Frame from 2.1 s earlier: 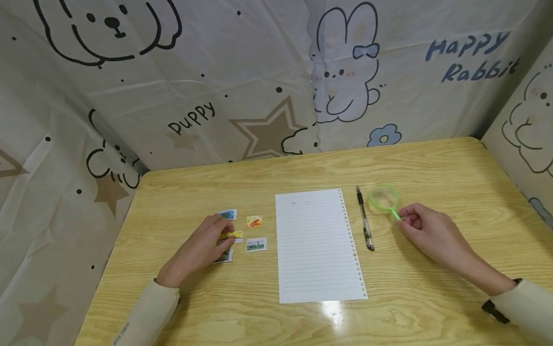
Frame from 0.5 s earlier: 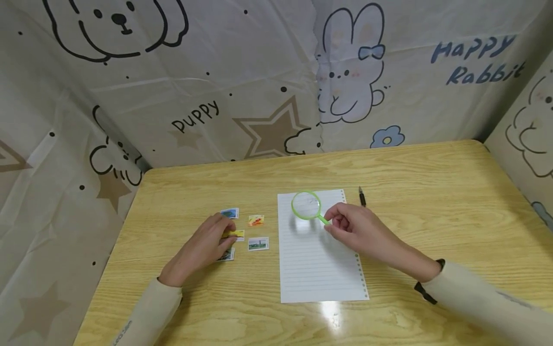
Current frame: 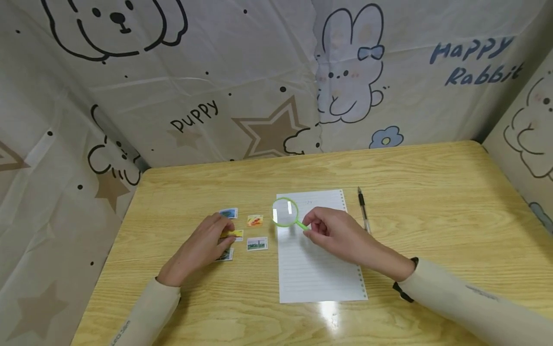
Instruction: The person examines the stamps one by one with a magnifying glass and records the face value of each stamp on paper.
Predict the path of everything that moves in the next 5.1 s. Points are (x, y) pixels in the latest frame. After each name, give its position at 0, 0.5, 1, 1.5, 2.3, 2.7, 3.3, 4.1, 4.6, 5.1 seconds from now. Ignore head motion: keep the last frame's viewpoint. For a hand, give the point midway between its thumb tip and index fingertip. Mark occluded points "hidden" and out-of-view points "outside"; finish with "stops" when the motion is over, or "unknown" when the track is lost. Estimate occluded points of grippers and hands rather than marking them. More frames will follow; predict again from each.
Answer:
green magnifying glass: (287, 213) (264, 219) (253, 224) (243, 232) (241, 234) (250, 223) (283, 204) (326, 196) (338, 194) (357, 194)
left hand: (236, 234) (235, 234) (235, 234) (234, 232) (234, 231) (234, 234) (236, 234) (240, 232) (253, 231) (267, 240)
right hand: (305, 229) (284, 231) (272, 234) (266, 240) (264, 242) (270, 233) (299, 221) (337, 216) (348, 216) (365, 216)

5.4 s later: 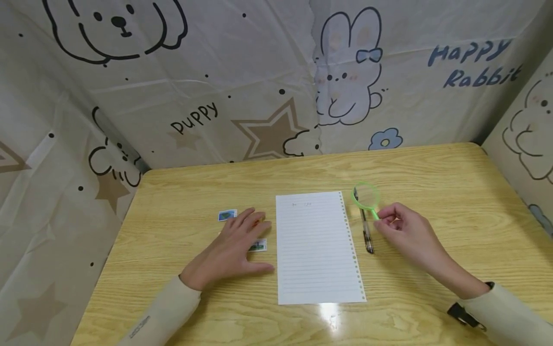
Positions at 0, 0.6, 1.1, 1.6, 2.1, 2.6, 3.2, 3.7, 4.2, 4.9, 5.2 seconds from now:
green magnifying glass: (368, 198) (384, 201) (391, 205) stops
black pen: (365, 222) (365, 222) (365, 222) (365, 222) (365, 222) (365, 222) (365, 222) (365, 222) (363, 221) (364, 217) (352, 210)
left hand: (272, 244) (280, 245) (282, 247) (284, 249) stops
right hand: (373, 219) (387, 223) (394, 225) (398, 227) (397, 231) (397, 227) (377, 218) (363, 217) (358, 213) (352, 215) (354, 209)

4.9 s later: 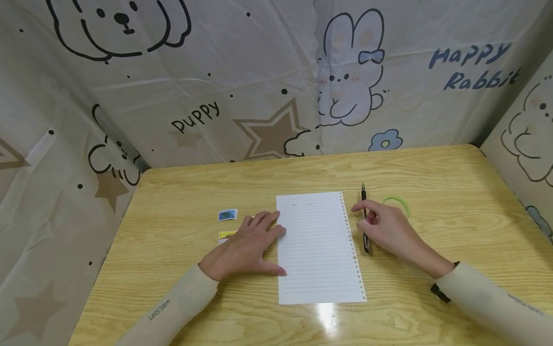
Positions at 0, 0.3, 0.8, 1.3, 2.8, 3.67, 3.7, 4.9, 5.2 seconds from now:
black pen: (365, 217) (353, 210) (377, 197) (385, 192) (352, 186) stops
right hand: (353, 215) (355, 209) (361, 202) (360, 187) (329, 193) (332, 194) stops

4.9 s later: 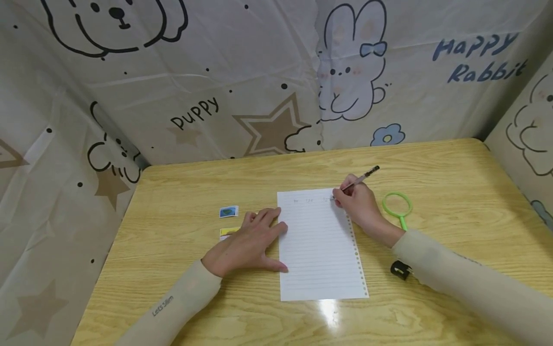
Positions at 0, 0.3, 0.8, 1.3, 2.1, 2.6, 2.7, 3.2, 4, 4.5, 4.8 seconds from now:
black pen: (356, 182) (357, 183) (359, 184) (358, 190) (366, 194) (373, 200) (373, 202) (377, 209) (373, 219) (370, 222) (369, 222)
right hand: (335, 191) (336, 191) (332, 188) (344, 186) (359, 188) (361, 199) (362, 201) (363, 213) (361, 229) stops

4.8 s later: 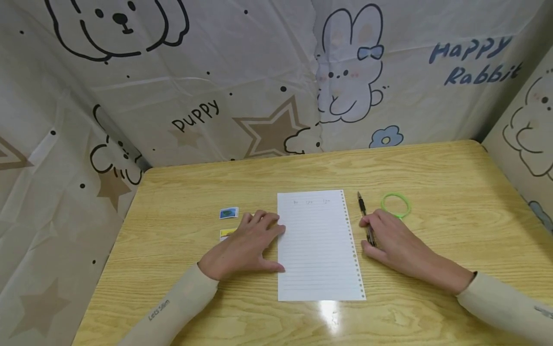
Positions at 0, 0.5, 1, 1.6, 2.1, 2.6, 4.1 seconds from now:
green magnifying glass: (397, 207) (397, 207) (397, 207) (397, 207) (397, 207) (397, 206) (347, 195)
left hand: (284, 249) (278, 240) (267, 229) (256, 221) stops
right hand: (359, 230) (357, 229) (362, 219) (384, 217) (397, 225) (400, 227) (358, 213)

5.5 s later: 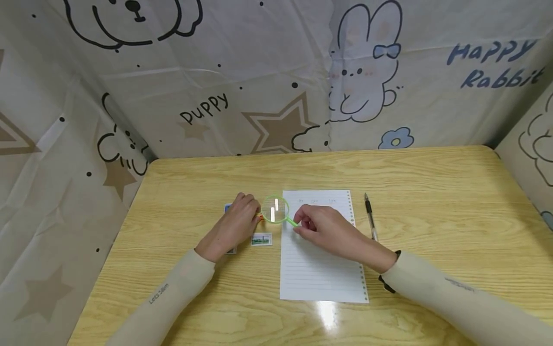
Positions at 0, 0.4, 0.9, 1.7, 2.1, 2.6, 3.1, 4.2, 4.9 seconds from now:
green magnifying glass: (276, 211) (270, 215) (269, 215) (275, 210) (292, 206) (308, 203) (336, 199) (425, 210) (430, 216)
left hand: (259, 214) (255, 214) (254, 213) (259, 216) (260, 214) (260, 215) (260, 214) (261, 216) (279, 231)
right hand: (295, 225) (289, 228) (288, 228) (293, 225) (307, 222) (325, 222) (351, 219) (428, 232) (432, 235)

